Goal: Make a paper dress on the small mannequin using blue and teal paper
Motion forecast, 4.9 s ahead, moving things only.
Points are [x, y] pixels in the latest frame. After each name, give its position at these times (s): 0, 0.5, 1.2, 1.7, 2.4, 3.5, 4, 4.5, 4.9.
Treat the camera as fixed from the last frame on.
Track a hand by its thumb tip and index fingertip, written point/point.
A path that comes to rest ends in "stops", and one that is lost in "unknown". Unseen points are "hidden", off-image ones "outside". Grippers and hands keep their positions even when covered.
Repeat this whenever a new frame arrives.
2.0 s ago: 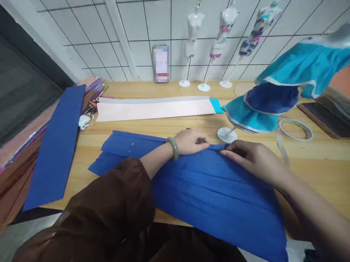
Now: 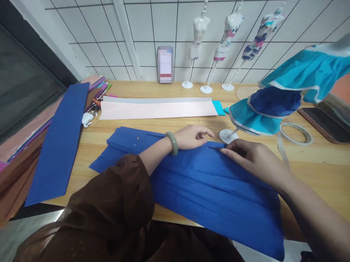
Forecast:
wide creased blue paper sheet: [202, 182] [202, 181] [203, 180] [203, 181] [202, 181] [194, 179] [205, 186] [210, 188] [209, 186]
small thread snips: [218, 149] [218, 147] [219, 147] [220, 148] [229, 151] [252, 203] [280, 198] [241, 176] [244, 171]
left hand: [207, 141]/[214, 139] [209, 138]/[218, 133] [209, 139]/[223, 133] [209, 139]/[222, 134] [207, 139]/[218, 136] [166, 145]/[163, 138] [164, 157]/[165, 156] [207, 159]/[200, 154] [211, 153]/[208, 154]
right hand: [223, 151]/[227, 154] [223, 148]/[226, 152] [224, 148]/[227, 153] [223, 149]/[227, 153] [232, 155]/[235, 157] [260, 210]/[250, 193] [285, 202]/[270, 187] [243, 180]/[232, 171] [241, 176]/[236, 169]

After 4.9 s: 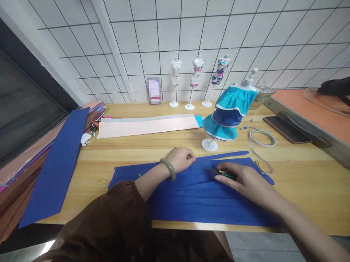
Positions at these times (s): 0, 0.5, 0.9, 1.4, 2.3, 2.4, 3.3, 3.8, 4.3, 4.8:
small thread snips: [221, 172] [215, 161] [210, 160] [211, 161] [210, 162] [210, 162] [208, 162] stops
left hand: [195, 159]/[194, 161] [195, 158]/[195, 160] [192, 162]/[197, 156] [192, 163]/[197, 160] [196, 161]/[196, 162] [196, 161]/[196, 162] [201, 161]/[202, 162] stops
right hand: [218, 176]/[216, 172] [216, 164]/[218, 166] [210, 162]/[214, 164] [212, 163]/[217, 166] unknown

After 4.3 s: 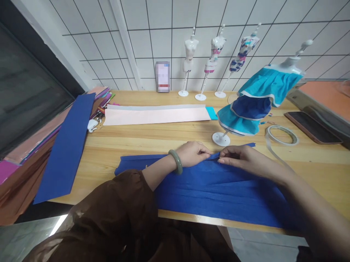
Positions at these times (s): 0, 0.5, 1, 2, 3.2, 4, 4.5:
left hand: [210, 156]/[213, 157] [210, 157]/[212, 158] [210, 156]/[212, 156] [201, 155]/[201, 157] [204, 156]/[204, 157] [202, 156]/[201, 157] [199, 155]/[196, 157]
right hand: [221, 162]/[220, 162] [220, 162]/[220, 163] [219, 161]/[223, 164] [223, 161]/[222, 160] [213, 161]/[215, 163] stops

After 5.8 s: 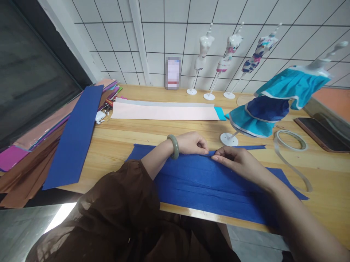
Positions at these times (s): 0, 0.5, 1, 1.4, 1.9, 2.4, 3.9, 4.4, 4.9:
wide creased blue paper sheet: [223, 184] [224, 185] [224, 186] [225, 185] [225, 185] [225, 185] [225, 186] [235, 187] [250, 190]
small thread snips: [214, 155] [213, 156] [212, 156] [208, 154] [206, 154] [205, 154] [267, 187] [283, 191] [237, 184]
left hand: [208, 154]/[207, 155] [204, 154]/[202, 155] [201, 152]/[199, 154] [201, 152]/[201, 153] [202, 152]/[201, 154] [202, 152]/[201, 153] [177, 163]/[178, 157] [181, 164]/[179, 160] [208, 171]/[201, 170]
right hand: [214, 158]/[216, 162] [215, 158]/[217, 161] [214, 159]/[215, 162] [208, 157]/[209, 159] [206, 156]/[207, 160] [206, 156]/[208, 160] [266, 192]/[264, 179] [279, 196]/[278, 180] [240, 184]/[229, 174]

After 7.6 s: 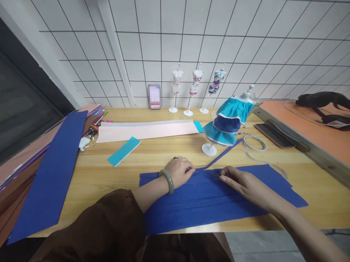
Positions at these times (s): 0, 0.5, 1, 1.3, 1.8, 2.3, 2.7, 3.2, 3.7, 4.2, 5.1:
small thread snips: [219, 175] [212, 171] [201, 171] [200, 170] [198, 170] [198, 171] [199, 171] [198, 172] [198, 171] [198, 171] [190, 172]
left hand: [195, 170]/[193, 172] [194, 169]/[194, 171] [190, 171]/[191, 171] [187, 170]/[188, 173] [189, 170]/[189, 171] [189, 170]/[189, 171] [189, 170]/[189, 171] [189, 170]/[189, 171] [184, 173]/[183, 172] [181, 171]/[179, 172] [179, 174]/[179, 172]
right hand: [222, 178]/[222, 180] [214, 174]/[217, 176] [204, 173]/[208, 175] [203, 173]/[205, 174] [200, 172]/[202, 173] [199, 173]/[202, 174] [200, 173]/[203, 174] [199, 174]/[203, 175] [200, 174]/[204, 175] [200, 174]/[202, 175] [192, 174]/[195, 175]

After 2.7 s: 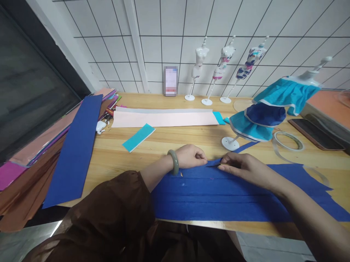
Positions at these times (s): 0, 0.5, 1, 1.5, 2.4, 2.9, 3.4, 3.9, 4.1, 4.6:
small thread snips: [218, 165] [217, 166] [217, 165] [218, 165] [208, 165] [208, 165] [207, 164] [208, 164] [208, 166] [205, 166]
left hand: [207, 163]/[206, 165] [207, 163]/[206, 165] [202, 165]/[200, 165] [198, 163]/[196, 164] [196, 166]/[196, 164] [195, 165]/[195, 163] [196, 165]/[195, 164] [195, 165]/[196, 164] [190, 165]/[191, 164] [188, 165]/[188, 163]
right hand: [221, 168]/[222, 169] [219, 168]/[222, 170] [220, 169]/[223, 170] [221, 169]/[221, 170] [211, 168]/[214, 169] [211, 168]/[213, 169] [210, 167]/[214, 169] [210, 168]/[214, 170] [211, 169]/[213, 171] [208, 168]/[212, 172]

